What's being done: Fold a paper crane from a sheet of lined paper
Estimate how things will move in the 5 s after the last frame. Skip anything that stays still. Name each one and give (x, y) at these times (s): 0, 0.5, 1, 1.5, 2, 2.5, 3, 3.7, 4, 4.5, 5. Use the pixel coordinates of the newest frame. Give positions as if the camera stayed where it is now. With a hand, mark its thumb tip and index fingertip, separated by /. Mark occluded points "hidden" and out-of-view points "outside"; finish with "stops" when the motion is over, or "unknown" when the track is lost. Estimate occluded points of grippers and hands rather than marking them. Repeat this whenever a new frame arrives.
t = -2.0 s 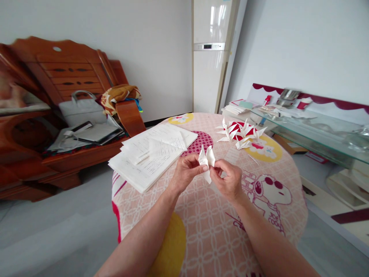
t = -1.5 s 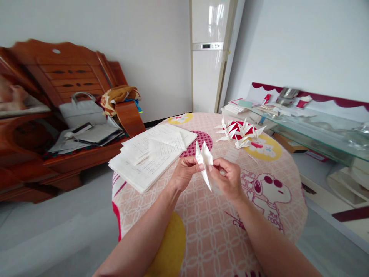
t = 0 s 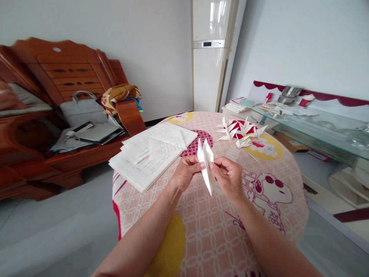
left hand: (208, 165)/(205, 165) (207, 164)/(204, 166) (208, 165)/(213, 168) (205, 165)/(213, 167) (205, 165)/(212, 168) (205, 164)/(207, 166) stops

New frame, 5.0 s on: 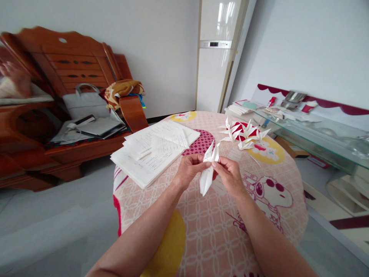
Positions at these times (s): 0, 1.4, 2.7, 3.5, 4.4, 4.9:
left hand: (212, 164)/(207, 167) (210, 161)/(210, 159) (208, 158)/(206, 166) (209, 163)/(210, 157) (212, 164)/(207, 164) (210, 162)/(205, 167)
right hand: (212, 162)/(211, 168) (210, 165)/(215, 175) (209, 164)/(213, 170) (211, 163)/(215, 168) (210, 165)/(212, 170) (210, 166)/(212, 170)

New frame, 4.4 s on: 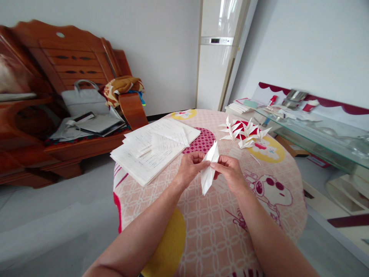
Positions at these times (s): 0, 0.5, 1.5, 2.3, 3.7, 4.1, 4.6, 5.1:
partly folded white paper crane: (209, 166) (209, 167) (214, 168) (214, 175) (213, 173) stops
left hand: (213, 162)/(207, 162) (211, 160)/(206, 165) (206, 158)/(203, 164) (209, 175)/(211, 178) (208, 172)/(206, 176) stops
right hand: (210, 164)/(212, 168) (210, 164)/(212, 169) (214, 167)/(212, 163) (216, 170)/(210, 173) (216, 176)/(218, 181) (217, 178)/(218, 183) (216, 176)/(218, 182) (216, 175)/(217, 180)

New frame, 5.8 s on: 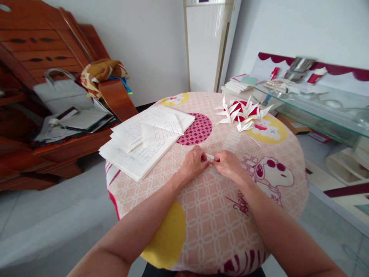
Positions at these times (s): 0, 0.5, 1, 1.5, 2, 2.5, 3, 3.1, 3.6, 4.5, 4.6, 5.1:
partly folded white paper crane: (210, 158) (211, 161) (212, 161) (213, 163) (212, 158) (205, 153) (202, 151) (202, 149) (202, 145) (202, 150) (203, 149) (206, 149)
left hand: (206, 161)/(204, 162) (200, 160)/(205, 159) (205, 162)/(207, 158) (204, 160)/(204, 146) (205, 155)/(197, 137) (205, 150)/(199, 155) (201, 148)/(199, 153) (201, 147)/(199, 152) (199, 149)/(197, 143) (201, 148)/(198, 145) (201, 149)/(200, 145) (202, 149)/(202, 144)
right hand: (214, 163)/(215, 166) (221, 166)/(217, 168) (215, 157)/(214, 160) (214, 158)/(215, 162) (212, 155)/(213, 152) (208, 151)/(210, 150) (204, 151)/(208, 154) (204, 152)/(207, 154) (203, 152)/(206, 154) (204, 150)/(207, 152) (205, 150)/(208, 151) (208, 148)/(212, 149)

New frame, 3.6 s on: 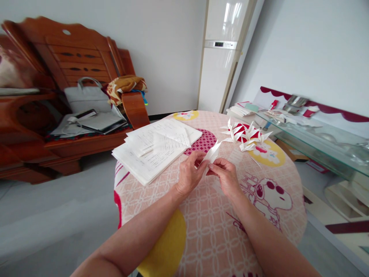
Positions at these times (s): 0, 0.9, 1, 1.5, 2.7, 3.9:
left hand: (206, 162)/(205, 156) (207, 161)/(205, 158) (208, 162)/(207, 158) (209, 162)/(209, 158) (220, 172)/(217, 159) (208, 161)/(205, 166)

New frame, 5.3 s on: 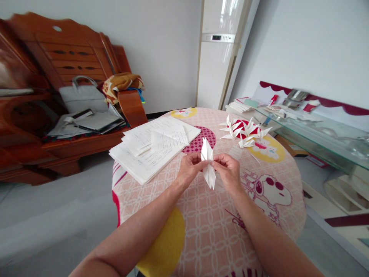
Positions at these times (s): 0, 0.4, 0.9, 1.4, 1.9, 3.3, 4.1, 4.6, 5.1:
left hand: (210, 162)/(207, 163) (207, 162)/(210, 159) (207, 159)/(206, 155) (208, 162)/(205, 158) (208, 164)/(208, 163) (204, 162)/(208, 159) (208, 166)/(210, 161) (212, 164)/(211, 167) (211, 162)/(205, 169)

